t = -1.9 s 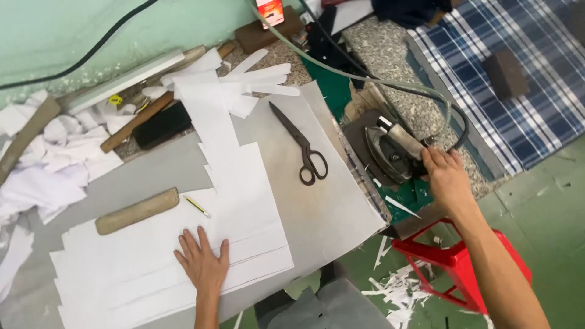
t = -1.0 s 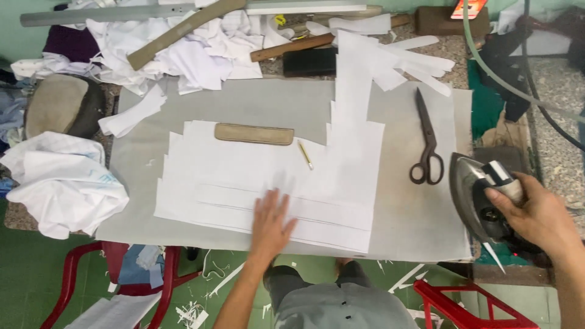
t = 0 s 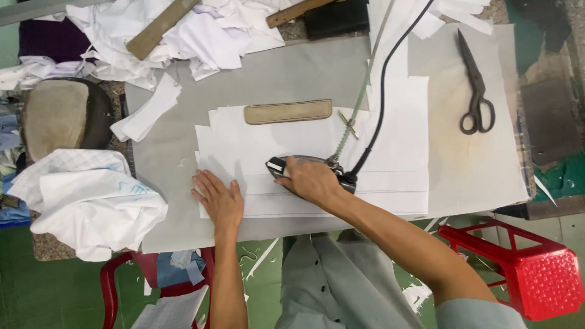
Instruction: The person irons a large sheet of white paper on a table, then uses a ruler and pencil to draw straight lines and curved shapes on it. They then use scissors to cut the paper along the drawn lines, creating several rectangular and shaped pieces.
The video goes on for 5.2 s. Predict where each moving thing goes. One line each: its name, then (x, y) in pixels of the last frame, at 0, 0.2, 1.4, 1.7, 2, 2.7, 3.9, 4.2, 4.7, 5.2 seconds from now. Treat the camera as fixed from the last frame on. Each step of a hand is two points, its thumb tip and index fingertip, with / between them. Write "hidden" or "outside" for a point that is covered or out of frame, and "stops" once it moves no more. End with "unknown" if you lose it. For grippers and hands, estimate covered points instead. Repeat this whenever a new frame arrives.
steam iron: (309, 175) (359, 179) (340, 179) (268, 175) (257, 174) (375, 178) (469, 185) (578, 137) (568, 115) (555, 112)
left hand: (233, 182)/(206, 172) (307, 173)/(286, 152) (241, 189)/(219, 172) (232, 192)/(209, 175) (224, 194)/(201, 177) (319, 173)/(301, 152) (282, 172)/(260, 153) (351, 163)/(329, 141) (336, 160)/(313, 142) (263, 98)/(251, 80)
right hand: (279, 184)/(295, 172) (331, 182)/(349, 173) (312, 187)/(323, 167) (236, 183)/(247, 170) (224, 179)/(239, 171) (350, 176)/(367, 171) (460, 177)/(476, 174) outside (566, 138)/outside unknown

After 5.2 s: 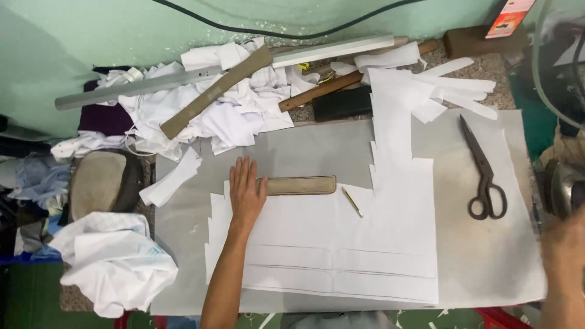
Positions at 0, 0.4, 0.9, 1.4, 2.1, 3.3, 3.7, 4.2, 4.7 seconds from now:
yellow pencil: (352, 202) (351, 203) (371, 209) (496, 241) (403, 276) (464, 244) (475, 273) (481, 279) (483, 275)
brown wooden ruler: (340, 83) (349, 81) (325, 89) (339, 247) (317, 261) (338, 266) (356, 260) stops
left hand: (269, 178)/(258, 163) (300, 114)/(302, 100) (262, 124)/(266, 121) (238, 277)/(245, 269) (239, 267)/(219, 253) (342, 268)/(307, 258) (360, 263)/(320, 257) (361, 261)/(320, 254) (361, 260)/(325, 253)

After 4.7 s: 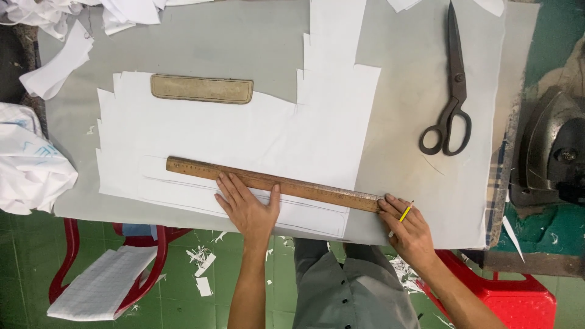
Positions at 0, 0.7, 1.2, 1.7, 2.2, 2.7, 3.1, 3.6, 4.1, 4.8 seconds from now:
yellow pencil: (402, 218) (392, 210) (344, 178) (230, 166) (366, 207) (371, 231) (373, 233) (372, 232) (372, 232) (357, 209)
brown wooden ruler: (278, 185) (281, 186) (273, 184) (258, 180) (269, 189) (275, 208) stops
left hand: (278, 186)/(231, 173) (279, 186)/(231, 173) (279, 185)/(230, 172) (278, 185)/(226, 172) (277, 192)/(228, 180) (276, 209)/(229, 200) stops
right hand: (391, 219)/(380, 213) (388, 213)/(382, 192) (337, 184)/(343, 183) (223, 172)/(232, 172) (369, 224)/(359, 215) (371, 244)/(362, 239) (368, 244)/(362, 238) (367, 244)/(363, 238) (365, 243)/(362, 238) (353, 212)/(347, 207)

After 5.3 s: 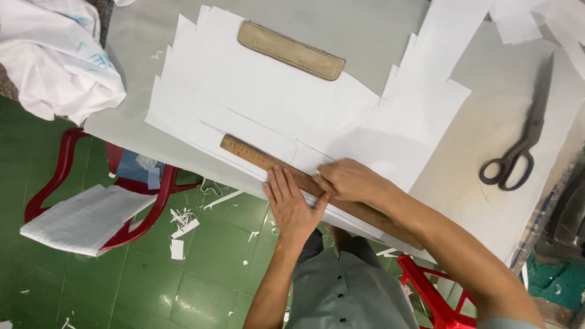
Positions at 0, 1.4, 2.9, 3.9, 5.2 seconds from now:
yellow pencil: (319, 173) (326, 179) (304, 135) (339, 150) (408, 193)
brown wooden ruler: (318, 189) (245, 126) (235, 121) (244, 127) (254, 160)
left hand: (328, 195)/(285, 168) (244, 124)/(197, 97) (245, 126)/(200, 96) (247, 130)/(204, 100) (254, 161)/(219, 129)
right hand: (320, 181)/(329, 184) (306, 189)/(308, 174) (292, 133)/(296, 133) (332, 160)/(333, 154) (389, 204)/(397, 185)

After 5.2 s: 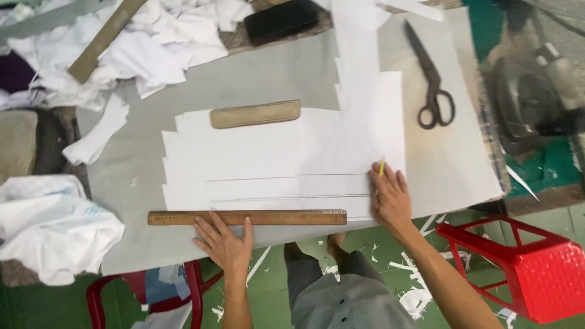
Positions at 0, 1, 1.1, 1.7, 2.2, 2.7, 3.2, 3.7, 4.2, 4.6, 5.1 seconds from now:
yellow pencil: (381, 170) (320, 208) (321, 208) (320, 209) (320, 209) (309, 206) (247, 192) (247, 199) (292, 129) stops
brown wooden ruler: (248, 218) (246, 208) (246, 208) (246, 209) (245, 209) (245, 209) (234, 209) (233, 210) (244, 209) (250, 142) (289, 138)
left hand: (247, 218)/(208, 210) (248, 208)/(204, 206) (248, 208)/(204, 205) (246, 209)/(203, 206) (248, 209)/(204, 206) (253, 211)/(204, 206) (251, 210)/(201, 207) (252, 211)/(202, 208) (251, 209)/(204, 207) (257, 143)/(211, 146) (347, 186)/(309, 190)
right hand: (373, 187)/(369, 170) (323, 230)/(318, 219) (323, 230)/(318, 220) (324, 230)/(317, 219) (323, 230)/(317, 219) (317, 214)/(310, 206) (261, 198)/(271, 197) (253, 206)/(257, 207) (344, 140)/(330, 125) (425, 109)/(433, 90) (442, 125)/(443, 88)

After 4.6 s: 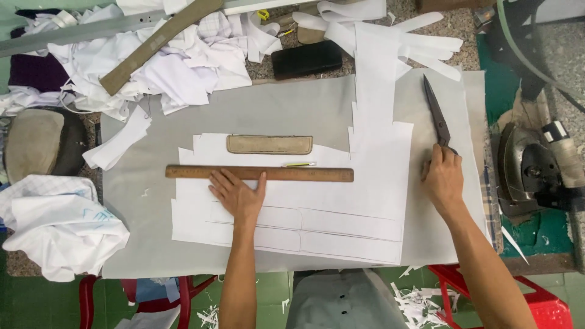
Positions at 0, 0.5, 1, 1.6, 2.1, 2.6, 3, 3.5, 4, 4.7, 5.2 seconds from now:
brown wooden ruler: (260, 174) (290, 158) stops
large black tailor's scissors: (441, 131) (439, 134) (452, 199) (446, 237) (427, 235) (427, 233) (426, 233) (397, 227) (399, 226) (371, 223) (372, 222)
left hand: (265, 174)/(222, 171) (345, 227)/(308, 225) (350, 238)/(315, 235) (361, 237)/(330, 237) (360, 238)/(337, 231) (359, 237)/(337, 230) (359, 237)/(336, 231) (359, 238)/(334, 233) (360, 237)/(333, 232) (312, 224)/(296, 214) (313, 223)/(295, 214)
right hand: (429, 164)/(438, 147) (443, 181)/(448, 147) (490, 223)/(469, 216) (481, 249)/(467, 250) (458, 251)/(451, 250) (458, 250)/(455, 247) (455, 245)/(448, 247) (426, 244)/(420, 240) (425, 242)/(429, 241) (397, 239)/(400, 238) (397, 240)/(403, 238)

